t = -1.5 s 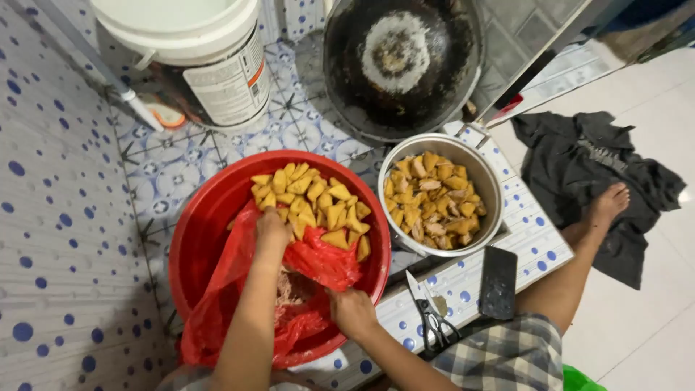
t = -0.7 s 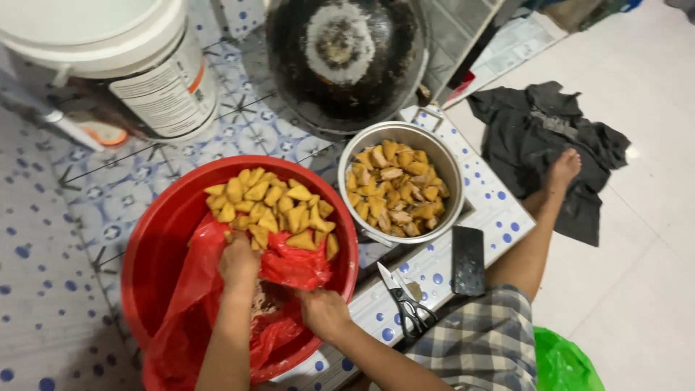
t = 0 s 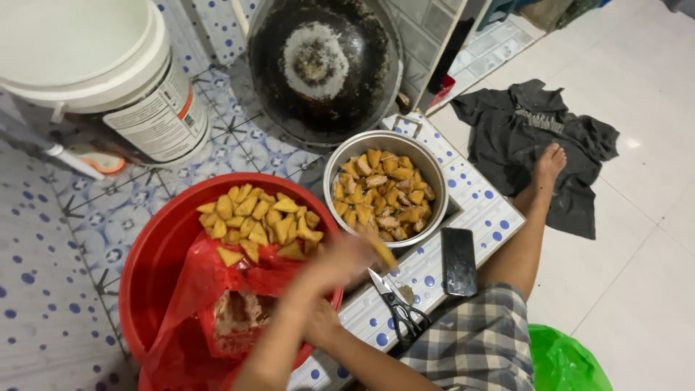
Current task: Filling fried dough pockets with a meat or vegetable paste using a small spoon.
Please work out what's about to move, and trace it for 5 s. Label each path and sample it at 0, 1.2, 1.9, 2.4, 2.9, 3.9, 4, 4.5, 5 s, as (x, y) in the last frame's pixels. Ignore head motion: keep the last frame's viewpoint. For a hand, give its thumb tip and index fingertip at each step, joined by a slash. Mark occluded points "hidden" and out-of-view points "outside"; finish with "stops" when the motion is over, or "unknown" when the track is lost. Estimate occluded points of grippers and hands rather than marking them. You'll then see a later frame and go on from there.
small gold spoon: (378, 248) (267, 272) (245, 262) (241, 267) (223, 276) (243, 322) (242, 321) (252, 332) (255, 317)
fried dough pocket: hidden (210, 294) (241, 304) (242, 306) (236, 312) (206, 305) (206, 304) (208, 304) (191, 306)
left hand: (374, 247)/(383, 262) (201, 301)/(202, 284) (237, 308)/(238, 290) (235, 310)/(237, 298) (230, 312)/(231, 307) (198, 313)/(196, 306) (198, 312)/(197, 305) (201, 312)/(199, 306) (183, 311)/(182, 306)
right hand: (293, 318)/(292, 304) (286, 300)/(276, 300) (249, 303)/(250, 295) (254, 302)/(252, 296) (242, 308)/(242, 302) (264, 329)/(265, 330) (259, 332)/(263, 333) (270, 333)/(263, 330) (283, 322)/(277, 316)

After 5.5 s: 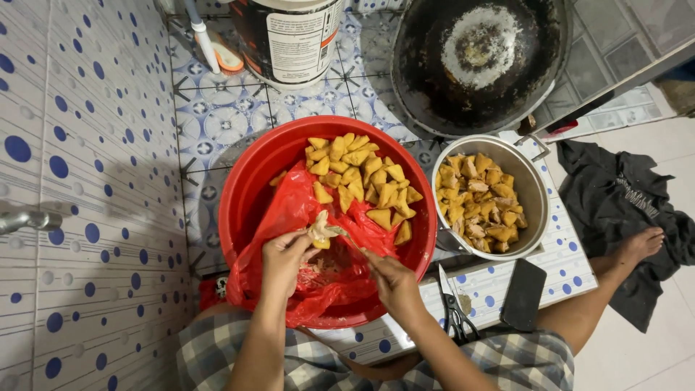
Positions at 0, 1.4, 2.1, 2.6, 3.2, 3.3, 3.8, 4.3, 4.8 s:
small gold spoon: (343, 236) (363, 253) (359, 257) (365, 246) (372, 243) (387, 235) (348, 266) stops
fried dough pocket: (319, 232) (333, 239) (325, 233) (335, 253) (341, 263) (338, 263) (375, 205) hidden hidden
left hand: (309, 234)/(314, 231) (323, 243)/(324, 231) (314, 238)/(313, 225) (327, 256)/(330, 241) (335, 261)/(338, 251) (326, 263)/(333, 253) (365, 194)/(372, 201) (504, 175)/(477, 168) (375, 177)/(374, 158)
right hand: (374, 273)/(364, 253) (389, 278)/(378, 271) (391, 284)/(380, 273) (406, 276)/(391, 261) (405, 277)/(394, 260) (411, 268)/(404, 252) (366, 291)/(354, 267) (356, 300)/(353, 289) (369, 289)/(358, 268)

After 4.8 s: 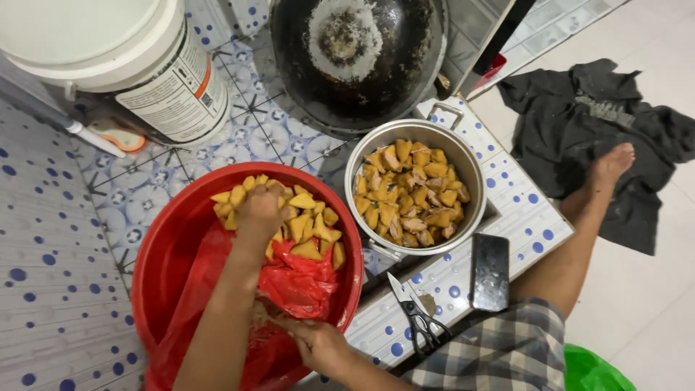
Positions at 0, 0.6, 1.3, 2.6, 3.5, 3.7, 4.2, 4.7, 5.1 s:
small gold spoon: (269, 318) (284, 301) (436, 188) (274, 270) (266, 275) (267, 275) (271, 284) (291, 309) (288, 316)
fried dough pocket: hidden (217, 256) (245, 299) (266, 303) (275, 311) stops
left hand: (287, 210)/(279, 192) (211, 272)/(202, 259) (233, 311)/(234, 293) (271, 320)/(268, 297) (270, 320)/(272, 304) (268, 324)/(269, 305) (269, 318)/(271, 310) (261, 316)/(267, 315) (257, 319)/(262, 317)
right hand: (301, 337)/(281, 321) (309, 320)/(301, 313) (445, 218)/(447, 198) (273, 322)/(278, 302) (285, 317)/(282, 306) (288, 315)/(282, 305) (291, 312)/(287, 303) (327, 330)/(301, 310) (330, 336)/(297, 318)

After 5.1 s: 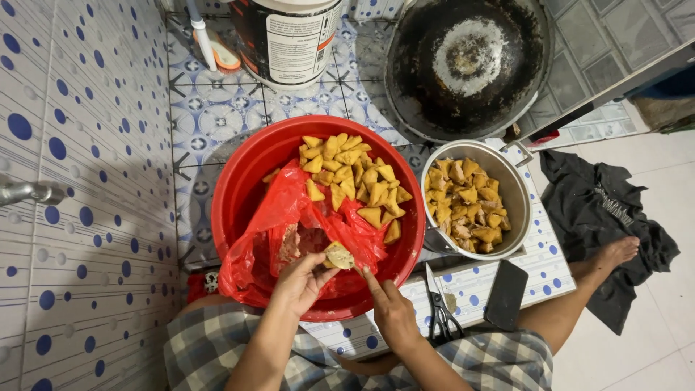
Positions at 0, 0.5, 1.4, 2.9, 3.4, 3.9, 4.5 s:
small gold spoon: (352, 264) (375, 250) (362, 257) (319, 246) (340, 249) (333, 246) (359, 250)
fried dough pocket: (336, 256) (316, 234) (326, 244) (293, 229) (292, 228) (309, 239) (303, 235)
left hand: (321, 257)/(323, 257) (304, 238)/(308, 238) (319, 248)/(320, 237) (285, 235)/(281, 224) (284, 231)/(281, 222) (296, 240)/(299, 236) (289, 237)/(299, 228)
right hand: (381, 294)/(365, 266) (391, 284)/(385, 268) (390, 280)/(381, 271) (332, 258)/(327, 257) (369, 266)/(358, 257) (362, 276)/(351, 258) (390, 279)/(378, 259)

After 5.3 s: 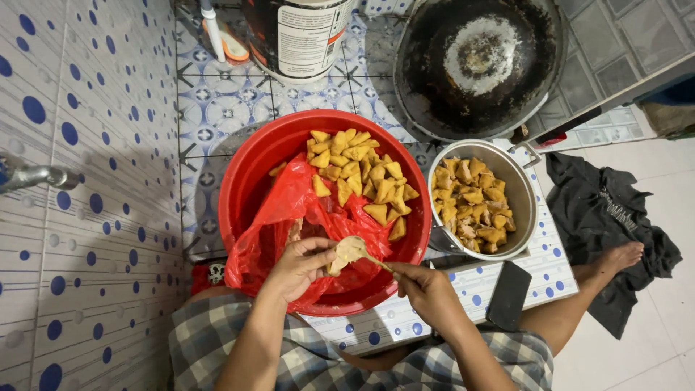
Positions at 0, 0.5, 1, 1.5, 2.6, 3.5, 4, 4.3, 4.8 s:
small gold spoon: (364, 255) (378, 232) (380, 233) (503, 199) (503, 253) (398, 236) (384, 240) (385, 238) (385, 234)
fried dough pocket: (338, 258) (348, 265) (370, 274) hidden hidden hidden hidden hidden hidden
fried dough pocket: hidden hidden hidden hidden hidden (383, 269) (372, 276) (372, 269) (367, 272)
left hand: (332, 255)/(337, 245) (338, 255)/(349, 250) (355, 262)/(361, 265) (335, 238)/(344, 239) (398, 192)/(387, 178) (385, 291)/(382, 271) (363, 284)/(371, 260) (364, 274)/(362, 257) (358, 269)/(361, 266)
right hand: (402, 282)/(388, 268) (378, 284)/(378, 247) (384, 278)/(383, 262) (490, 224)/(496, 221) (484, 276)/(485, 268) (387, 280)/(389, 272) (381, 284)/(379, 276) (385, 282)/(380, 274) (383, 276)/(379, 270)

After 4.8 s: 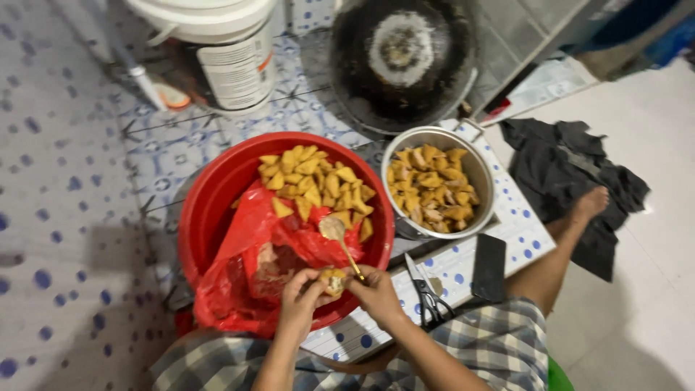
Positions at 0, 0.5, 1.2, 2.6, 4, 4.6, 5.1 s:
small gold spoon: (341, 242) (293, 246) (288, 277) (295, 263) (309, 281) (303, 262) (298, 272)
fried dough pocket: (332, 282) (269, 263) (258, 264) (272, 265) (286, 269) (282, 266) (259, 259)
left hand: (324, 282)/(326, 278) (266, 266)/(263, 262) (253, 268)/(250, 264) (261, 269)/(269, 268) (278, 277)/(274, 264) (274, 272)/(273, 255) (250, 265)/(243, 255)
right hand: (347, 282)/(342, 277) (318, 266)/(311, 259) (305, 279)/(292, 277) (333, 294)/(311, 271) (343, 297)/(330, 290) (340, 282)/(329, 271) (321, 280)/(309, 272)

